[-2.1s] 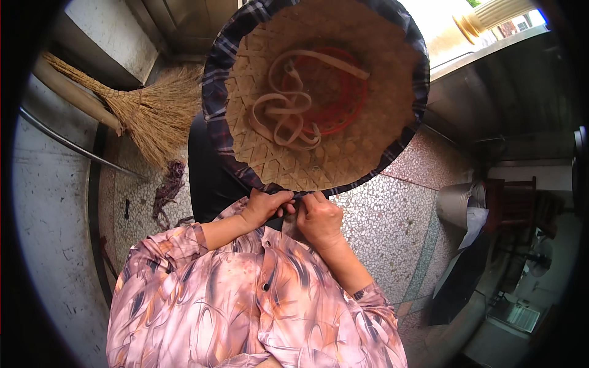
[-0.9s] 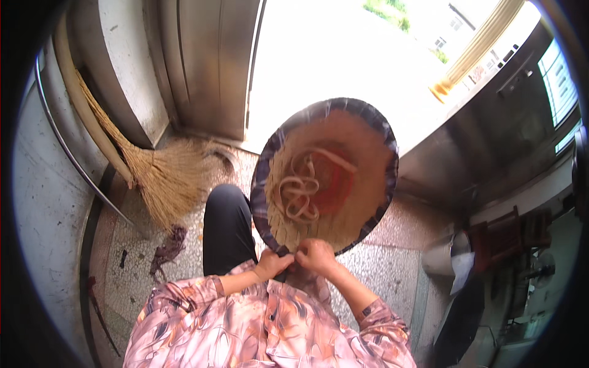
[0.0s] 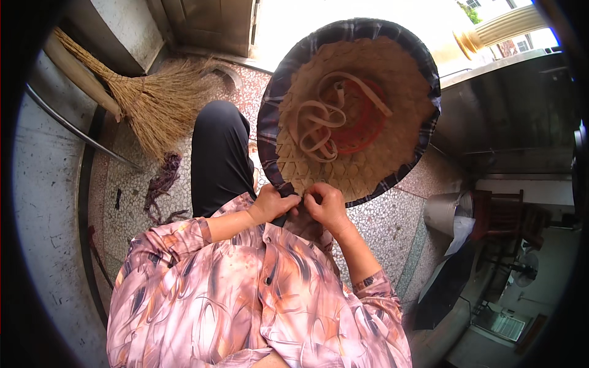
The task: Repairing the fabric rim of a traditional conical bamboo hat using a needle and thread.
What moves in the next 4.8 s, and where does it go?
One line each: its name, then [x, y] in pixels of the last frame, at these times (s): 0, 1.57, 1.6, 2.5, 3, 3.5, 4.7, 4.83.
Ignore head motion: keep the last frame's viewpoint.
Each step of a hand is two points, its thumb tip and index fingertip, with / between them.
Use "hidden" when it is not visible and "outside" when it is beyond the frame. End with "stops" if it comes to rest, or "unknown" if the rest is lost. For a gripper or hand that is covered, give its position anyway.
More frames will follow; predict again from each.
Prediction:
conical bamboo hat with plaid rim: [348, 112] [339, 110] [339, 109] [346, 120] [324, 91] [265, 81] [272, 82] [270, 86]
sewing needle with thread: hidden hidden hidden hidden [342, 202] [300, 160] hidden hidden
left hand: [297, 201]/[296, 200] [291, 191]/[293, 197] [291, 191]/[293, 197] [293, 193]/[294, 198] [288, 186]/[291, 197] [260, 180]/[269, 187] [260, 183]/[264, 188] [260, 185]/[264, 191]
right hand: [308, 195]/[308, 194] [313, 220]/[310, 208] [311, 222]/[308, 210] [324, 235]/[326, 230] [346, 202]/[343, 201] [311, 156]/[307, 158] [287, 185]/[286, 181] [289, 187]/[289, 182]

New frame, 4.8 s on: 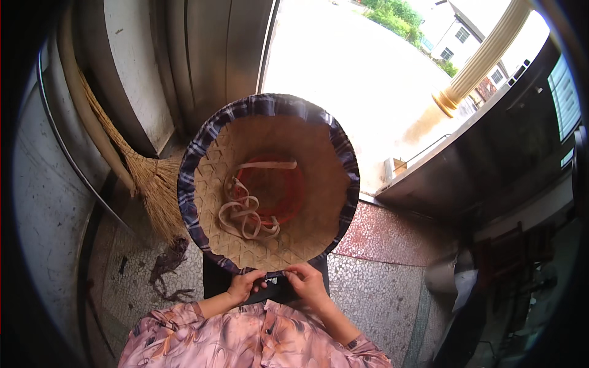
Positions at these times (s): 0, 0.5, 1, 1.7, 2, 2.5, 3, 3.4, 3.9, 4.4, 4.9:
conical bamboo hat with plaid rim: [269, 184] [267, 192] [267, 197] stops
left hand: [262, 270]/[266, 274] [265, 274]/[269, 280] [266, 277]/[272, 285] [268, 283]/[274, 288] [267, 280]/[274, 285] [271, 276]/[278, 286] [272, 277]/[276, 289] stops
right hand: [288, 271]/[288, 267] [290, 277]/[290, 273] [287, 283]/[285, 278] [285, 285]/[282, 279] [285, 285]/[283, 281] [286, 283]/[284, 277] [288, 284]/[288, 280] [289, 283]/[291, 281] [290, 284]/[288, 279] stops

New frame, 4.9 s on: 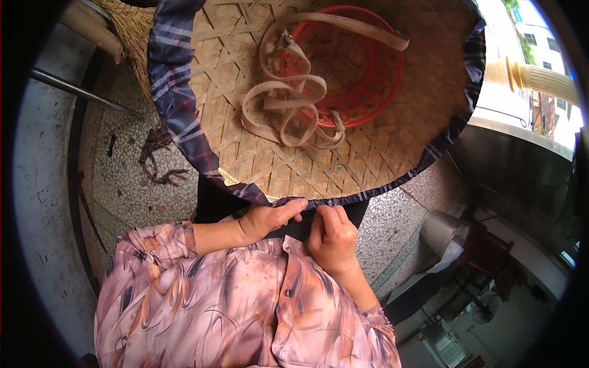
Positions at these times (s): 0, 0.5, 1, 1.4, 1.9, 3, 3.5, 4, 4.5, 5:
conical bamboo hat with plaid rim: [317, 79] [322, 75] [324, 73] [330, 60] [326, 62] [323, 75] [331, 73] [334, 68] [337, 69] [340, 69]
left hand: [302, 202]/[298, 221] [304, 199]/[299, 219] [304, 195]/[299, 215] [296, 188]/[295, 202] [296, 190]/[294, 203] [302, 214]/[296, 207] [303, 205]/[309, 195] [298, 195]/[303, 189] [296, 192]/[299, 189] [287, 201]/[298, 187]
right hand: [320, 216]/[319, 210] [320, 217]/[322, 212] [317, 214]/[319, 213] [312, 207]/[314, 203] [313, 209]/[314, 205] [320, 212]/[320, 206] [315, 214]/[318, 211] [310, 210]/[315, 209] [309, 207]/[311, 203] [309, 205]/[311, 201]

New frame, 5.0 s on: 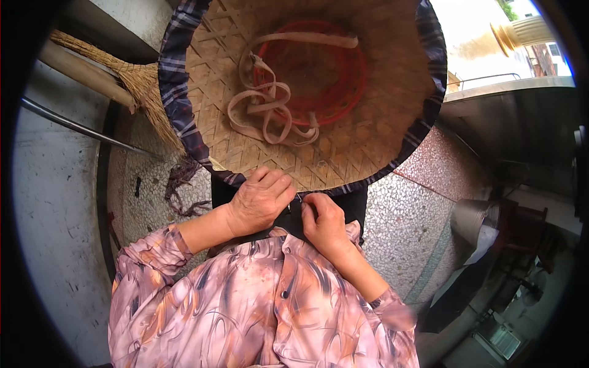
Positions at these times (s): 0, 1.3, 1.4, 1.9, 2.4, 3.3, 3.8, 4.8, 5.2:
left hand: [283, 203]/[290, 189] [287, 200]/[294, 191] [287, 199]/[294, 190] [283, 197]/[282, 173] [281, 198]/[278, 178] [277, 193]/[274, 185] [260, 202]/[264, 199] [265, 207]/[272, 194] [267, 203]/[272, 191]
right hand: [306, 206]/[307, 201] [308, 199]/[311, 197] [312, 195]/[316, 193] [305, 190]/[312, 183] [298, 171]/[302, 169] [317, 172]/[312, 168] [302, 205]/[295, 195] [296, 204]/[299, 201] [296, 203]/[299, 200]

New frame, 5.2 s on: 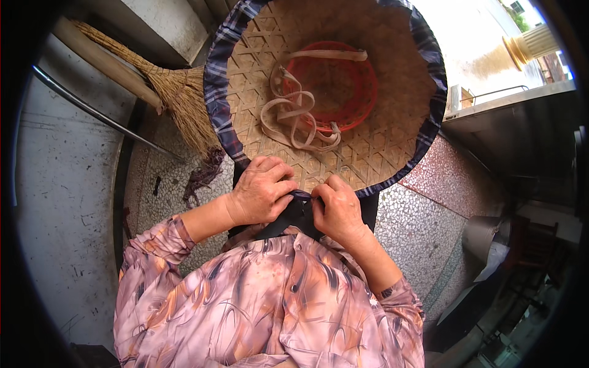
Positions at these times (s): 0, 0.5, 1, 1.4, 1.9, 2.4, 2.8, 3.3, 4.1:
left hand: [288, 198]/[294, 186] [291, 195]/[290, 187] [301, 192]/[301, 185] [299, 195]/[304, 191] [305, 198]/[307, 191] [311, 198]/[310, 192] stops
right hand: [315, 200]/[318, 197] [315, 196]/[317, 195] [325, 193]/[325, 177] [338, 208]/[333, 205] [332, 210]/[331, 204] [333, 209]/[332, 206] [332, 205]/[333, 200] [333, 207]/[334, 202] [328, 206]/[329, 203]

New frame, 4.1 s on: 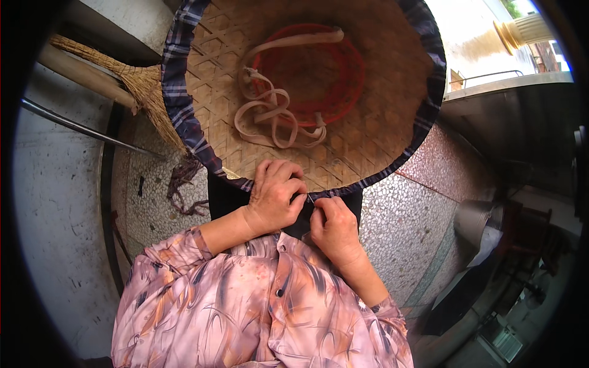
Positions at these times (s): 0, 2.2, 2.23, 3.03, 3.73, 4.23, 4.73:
conical bamboo hat with plaid rim: [304, 81] [312, 80] [311, 80] [317, 83] [318, 83] [326, 84] [326, 85]
left hand: [301, 197]/[301, 192] [296, 195]/[297, 190] [296, 195]/[297, 190] [292, 197]/[293, 192] [292, 198]/[294, 192] [291, 198]/[292, 192] [283, 198]/[287, 195]
right hand: [318, 209]/[318, 205] [310, 209]/[310, 202] [310, 209]/[310, 202] [309, 211]/[308, 205] [309, 213]/[309, 205] [305, 211]/[307, 208] [301, 203]/[306, 202]

